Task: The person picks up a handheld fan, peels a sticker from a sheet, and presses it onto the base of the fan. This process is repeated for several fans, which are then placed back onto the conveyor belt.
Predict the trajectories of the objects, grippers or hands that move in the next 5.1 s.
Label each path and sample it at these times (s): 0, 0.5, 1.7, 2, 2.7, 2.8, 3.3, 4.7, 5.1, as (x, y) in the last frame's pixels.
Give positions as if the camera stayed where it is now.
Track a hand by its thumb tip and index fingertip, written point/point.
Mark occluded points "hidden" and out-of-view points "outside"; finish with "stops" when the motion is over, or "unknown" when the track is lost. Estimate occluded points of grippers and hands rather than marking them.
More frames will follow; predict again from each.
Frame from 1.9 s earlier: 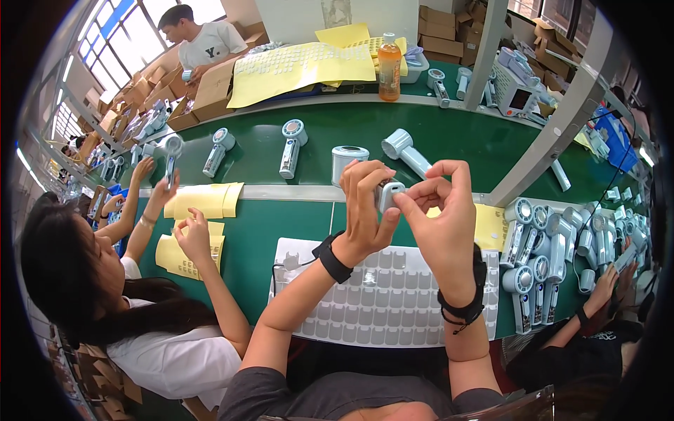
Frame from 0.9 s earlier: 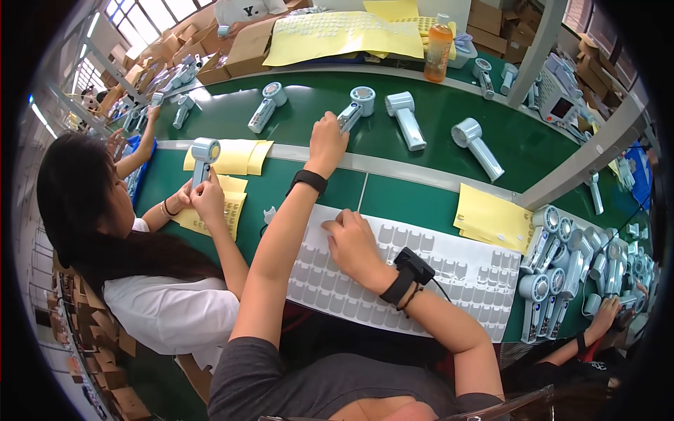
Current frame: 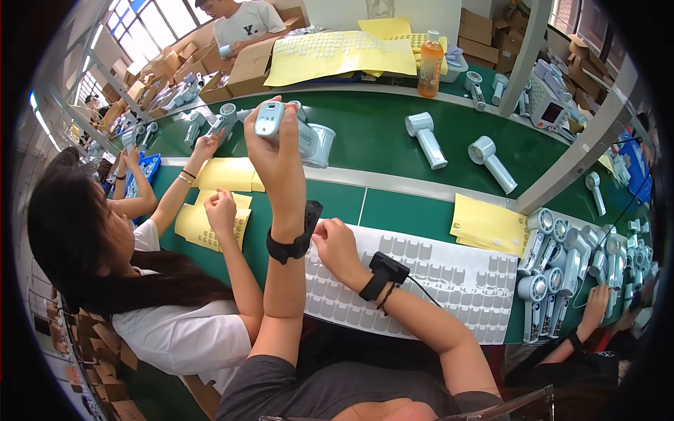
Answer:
light blue handheld fan: (297, 133) (291, 136) (443, 165) (440, 164) (436, 173) (435, 173) (427, 174) (515, 154) (515, 154)
light blue handheld fan: (297, 111) (297, 111) (297, 111) (297, 111) (297, 111) (297, 111) (297, 111) (370, 138) (329, 148)
gray sticker: hidden (316, 222) (431, 189) (416, 201) (421, 207) (421, 207) (419, 210) hidden hidden
left hand: (289, 109)/(275, 99) (286, 115)/(281, 96) (397, 209)/(418, 169) (404, 214)/(422, 171) (419, 224)/(428, 177) (420, 225)/(429, 178) (425, 218)/(427, 184) (380, 126)/(365, 116) (336, 120)/(326, 122)
right hand: (310, 239)/(315, 236) (323, 218)/(327, 217) (441, 196)/(453, 189) (428, 202)/(448, 178) (430, 205)/(454, 184) (430, 205)/(454, 184) (423, 207)/(452, 190) (352, 265)/(349, 262) (351, 277)/(346, 270)

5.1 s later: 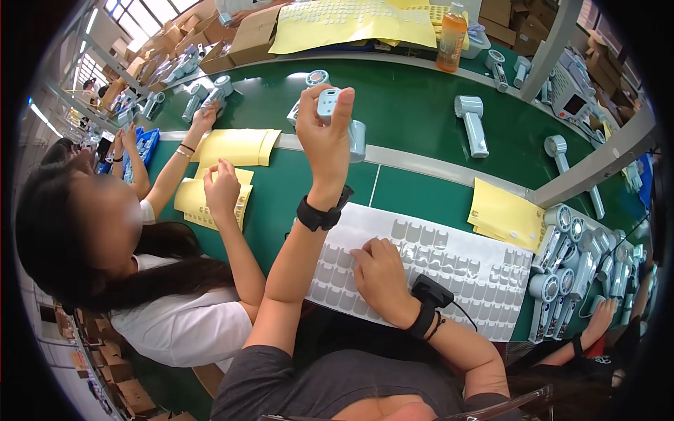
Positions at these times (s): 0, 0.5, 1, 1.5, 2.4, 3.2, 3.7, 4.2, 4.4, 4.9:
light blue handheld fan: (341, 121) (351, 123) (441, 185) (451, 180) (451, 179) (518, 139) stops
light blue handheld fan: (305, 95) (305, 95) (305, 95) (305, 95) (305, 95) (390, 100) (412, 112) (430, 115) (427, 102) (430, 156)
gray sticker: hidden (342, 261) (435, 204) (440, 198) (440, 200) hidden hidden hidden hidden hidden
gray sticker: hidden hidden hidden hidden hidden hidden hidden (337, 260) (362, 260) (450, 236)
left hand: (351, 90)/(338, 91) (364, 107)/(347, 92) (410, 201)/(431, 161) (436, 218)/(447, 176) (446, 216)/(447, 180) (429, 130)/(422, 108) (429, 134)/(399, 114) (427, 149)/(444, 135) (427, 119)/(432, 100) (441, 151)/(429, 119)
right hand: (359, 262)/(355, 254) (350, 256)/(349, 248) (443, 195)/(456, 175) (448, 192)/(474, 179) (445, 194)/(475, 186) (385, 231)/(380, 224) (342, 254)/(341, 246) (339, 256)/(342, 251) (368, 256)/(373, 252) (453, 240)/(463, 232)

